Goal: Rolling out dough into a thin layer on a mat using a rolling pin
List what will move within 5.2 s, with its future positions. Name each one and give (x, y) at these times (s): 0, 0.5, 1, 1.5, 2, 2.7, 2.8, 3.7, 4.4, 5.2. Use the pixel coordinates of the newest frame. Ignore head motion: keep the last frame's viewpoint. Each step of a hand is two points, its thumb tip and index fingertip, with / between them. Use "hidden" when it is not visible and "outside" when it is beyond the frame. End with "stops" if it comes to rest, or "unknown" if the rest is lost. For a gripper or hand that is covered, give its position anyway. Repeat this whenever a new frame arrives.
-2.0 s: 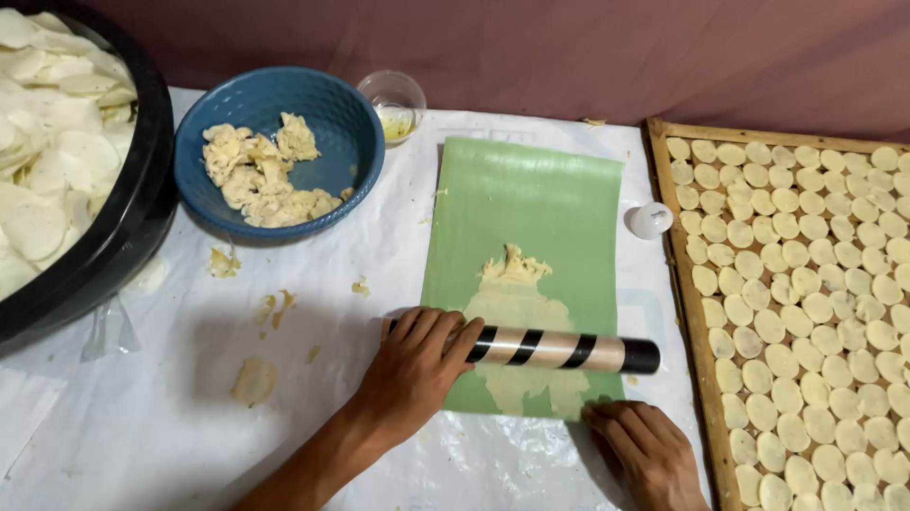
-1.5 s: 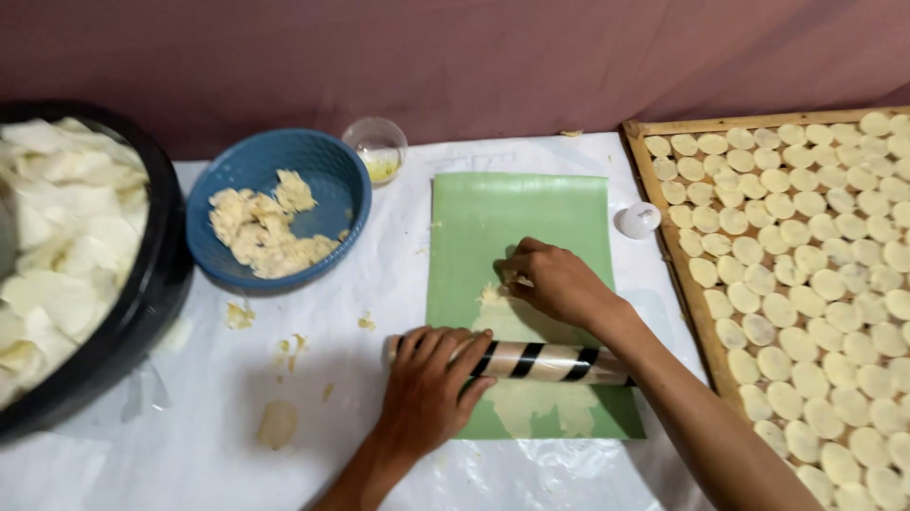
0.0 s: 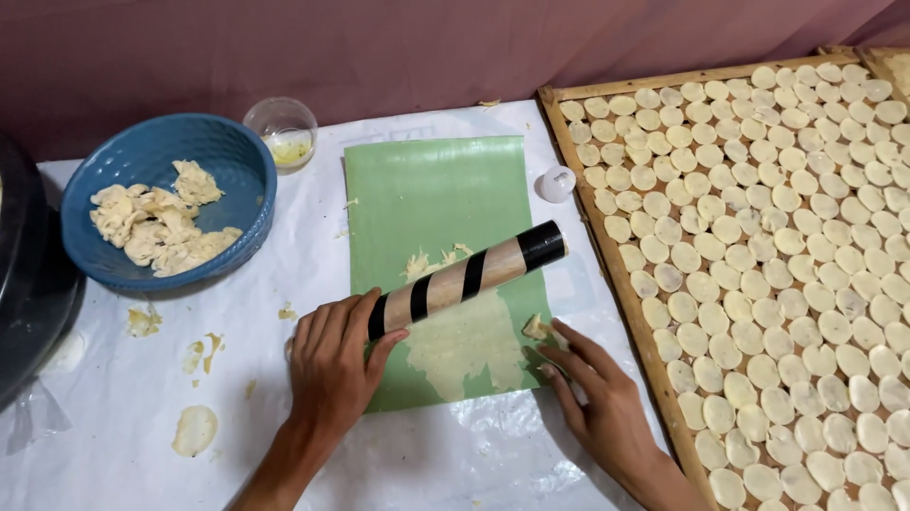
wooden rolling pin with black stripes: (434, 292) (435, 285) (445, 294) (441, 324) (443, 326) (447, 327) (446, 343) (453, 355) (467, 429) (439, 331)
small dough scrap: (536, 328) (536, 328) (480, 335) hidden hidden hidden hidden hidden hidden hidden
left hand: (403, 328)/(373, 292) (402, 323)/(372, 285) (413, 333)/(387, 291) (443, 341)/(435, 301) (439, 328)/(433, 282) (445, 292)/(422, 246) (445, 323)/(422, 267) (460, 358)/(429, 301) (451, 458)/(444, 408) (441, 331)/(404, 281)
right hand: (549, 373)/(543, 352) (507, 368)/(525, 352) (484, 349)/(505, 328) (522, 311)/(529, 270) (512, 301)/(527, 254) (505, 273)/(524, 227) (512, 304)/(527, 256) (519, 343)/(534, 290) (546, 459)/(550, 398) (503, 317)/(513, 266)

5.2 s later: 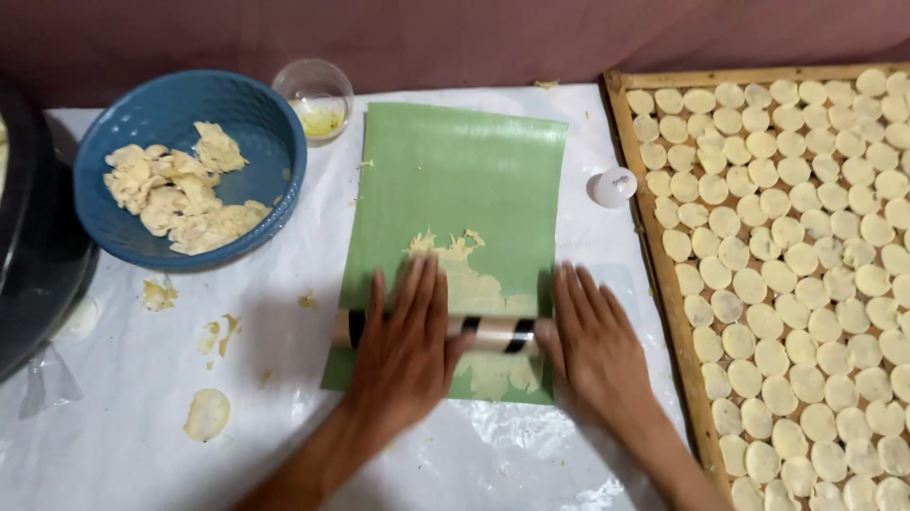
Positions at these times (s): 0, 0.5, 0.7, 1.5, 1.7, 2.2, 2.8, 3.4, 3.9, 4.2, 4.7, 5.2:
wooden rolling pin with black stripes: (469, 332) (468, 333) (467, 308) (469, 304) (492, 300) (458, 315) (476, 310) (476, 305) (479, 304) (484, 295) (486, 292) (466, 314)
small dough piece: hidden hidden hidden hidden hidden hidden hidden (244, 139) (472, 367) (454, 375) (450, 377) (449, 369)
left hand: (471, 332)/(436, 273) (474, 338)/(450, 271) (477, 290)/(452, 224) (450, 271)/(443, 261) (448, 274)/(444, 252) (429, 284)/(423, 264) (447, 271)/(444, 255) (442, 278)/(428, 285) (438, 325)/(444, 279) (443, 316)/(445, 273) (445, 314)/(442, 269) (430, 337)/(416, 297)
right hand: (540, 327)/(557, 271) (535, 319)/(560, 267) (540, 274)/(559, 231) (413, 411)/(424, 305) (235, 216)/(236, 177) (217, 164)/(234, 167) (251, 173)/(269, 175) (243, 145)/(258, 154) (491, 383)/(477, 350) (470, 396)/(458, 366) (467, 412)/(451, 371) (465, 430)/(458, 375)

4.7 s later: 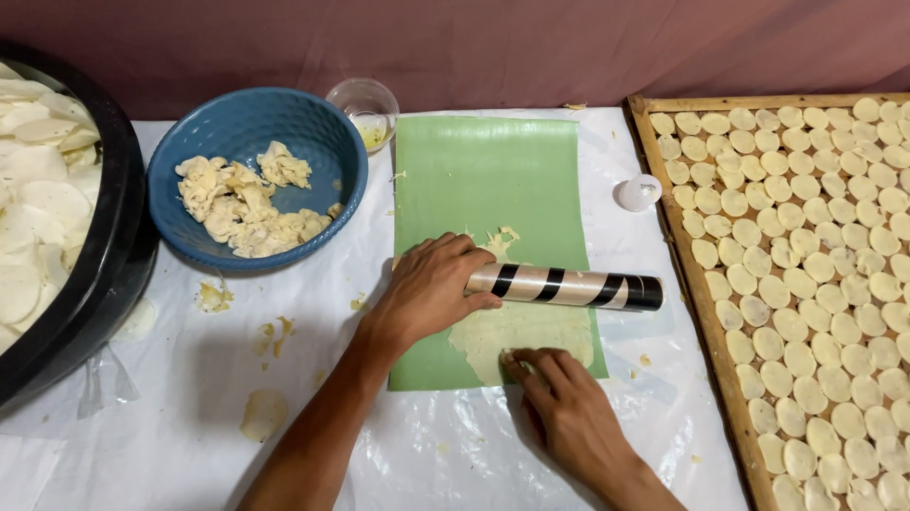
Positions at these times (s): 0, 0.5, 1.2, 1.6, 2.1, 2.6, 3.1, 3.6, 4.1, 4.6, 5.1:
wooden rolling pin with black stripes: (529, 284) (517, 301) (476, 344) (471, 342) (478, 358) (472, 320) (475, 397) (484, 462) (486, 468) (489, 464) (497, 465)
small dough piece: (506, 358) (504, 351) (504, 362) (504, 362) (504, 362) (504, 362) (504, 362) (504, 362) (530, 367) (558, 373) (564, 371)
left hand: (491, 305)/(486, 264) (485, 322)/(469, 287) (466, 341)/(433, 281) (481, 368)/(450, 314) (468, 379)/(464, 326) (463, 272)/(437, 226) (461, 427)/(435, 359) (456, 492)/(446, 460) (456, 493)/(448, 463) (460, 494)/(450, 459) (471, 490)/(461, 437)
right hand: (519, 394)/(504, 355) (516, 411)/(509, 359) (536, 352)/(550, 296) (541, 339)/(546, 292) (552, 382)/(541, 335) (515, 274)/(532, 240) (530, 412)/(541, 352) (557, 491)/(566, 468) (527, 481)/(509, 456) (557, 383)/(546, 361) (579, 414)/(566, 388)

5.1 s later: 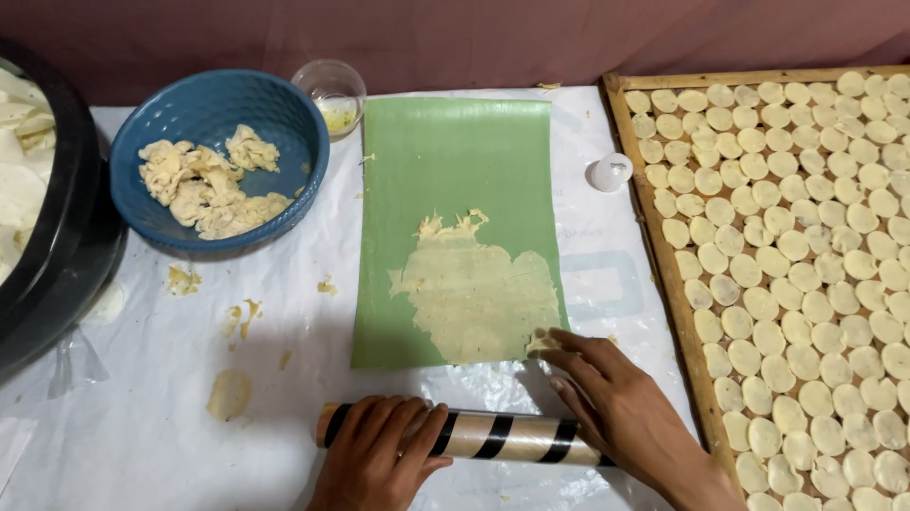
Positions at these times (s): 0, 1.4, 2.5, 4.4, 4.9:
wooden rolling pin with black stripes: (476, 434) (503, 408) (482, 339) (467, 441) (467, 440)
left hand: (451, 458)/(441, 407) (479, 458)/(466, 422) (482, 334)/(454, 282) (448, 428)/(446, 431) unknown
right hand: (556, 385)/(545, 360) (582, 455)/(589, 401) (541, 346)/(548, 294) (272, 210)/(251, 183) (245, 138)/(248, 144)

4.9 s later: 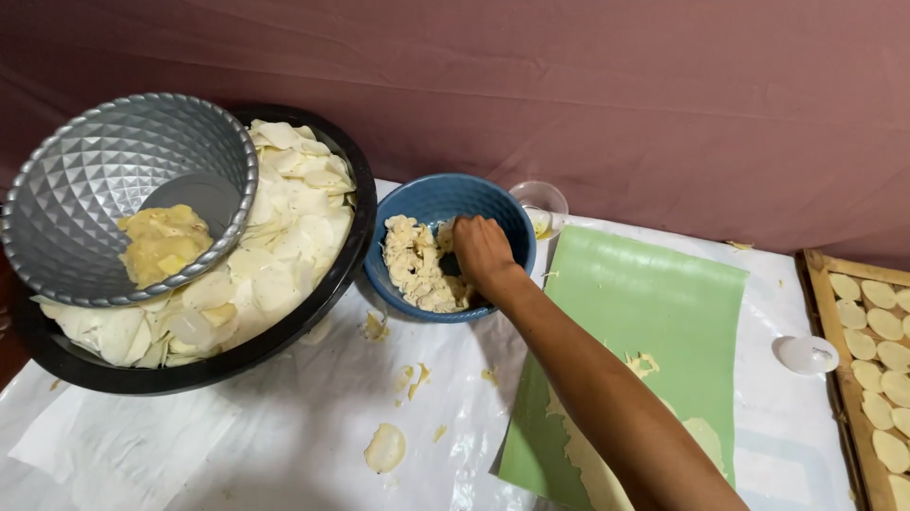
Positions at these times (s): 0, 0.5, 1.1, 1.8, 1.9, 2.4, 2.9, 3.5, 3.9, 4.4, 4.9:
green mat: (633, 376) (633, 376) (633, 376) (633, 376) (633, 376) (633, 376) (633, 376) (661, 378) stops
small dough lump: (449, 234) (487, 267) (579, 483) (557, 431) (557, 431) (576, 467) (585, 459) (585, 459) (624, 501) (627, 503) hidden
right hand: (468, 240)/(467, 244) (488, 276)/(488, 250) (590, 504)/(573, 484) (606, 477)/(592, 438) (577, 449)/(567, 417) (585, 476)/(584, 465) (737, 345)/(768, 329) (764, 319)/(769, 293) outside/(618, 489) outside/(640, 507) outside/(683, 497)

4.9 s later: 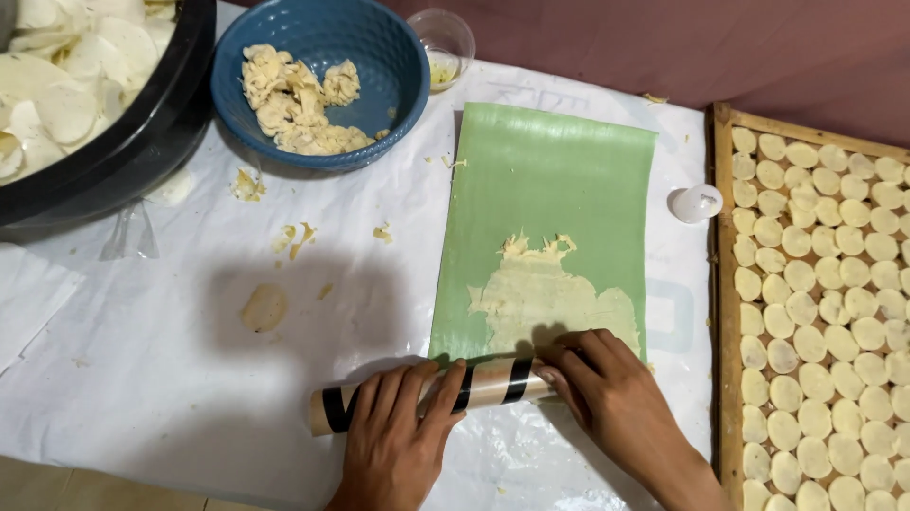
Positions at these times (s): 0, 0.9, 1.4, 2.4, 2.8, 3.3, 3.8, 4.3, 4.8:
wooden rolling pin with black stripes: (469, 386) (466, 377) (452, 321) (475, 416) (473, 461) (466, 419) (470, 327) (467, 334) (477, 309)
left hand: (460, 409)/(460, 362) (492, 412)/(454, 345) (458, 281)/(413, 228) (462, 489)/(463, 455) (449, 494)/(448, 455) (426, 438)/(444, 391) (477, 314)/(439, 268) (470, 327)/(433, 263) (455, 338)/(441, 282)
right hand: (541, 375)/(547, 360) (520, 368)/(537, 298) (497, 245)/(515, 189) (556, 455)/(563, 399) (551, 478)/(558, 442) (562, 418)/(573, 394) (523, 305)/(527, 253) (518, 313)/(539, 255) (618, 263)/(605, 225)

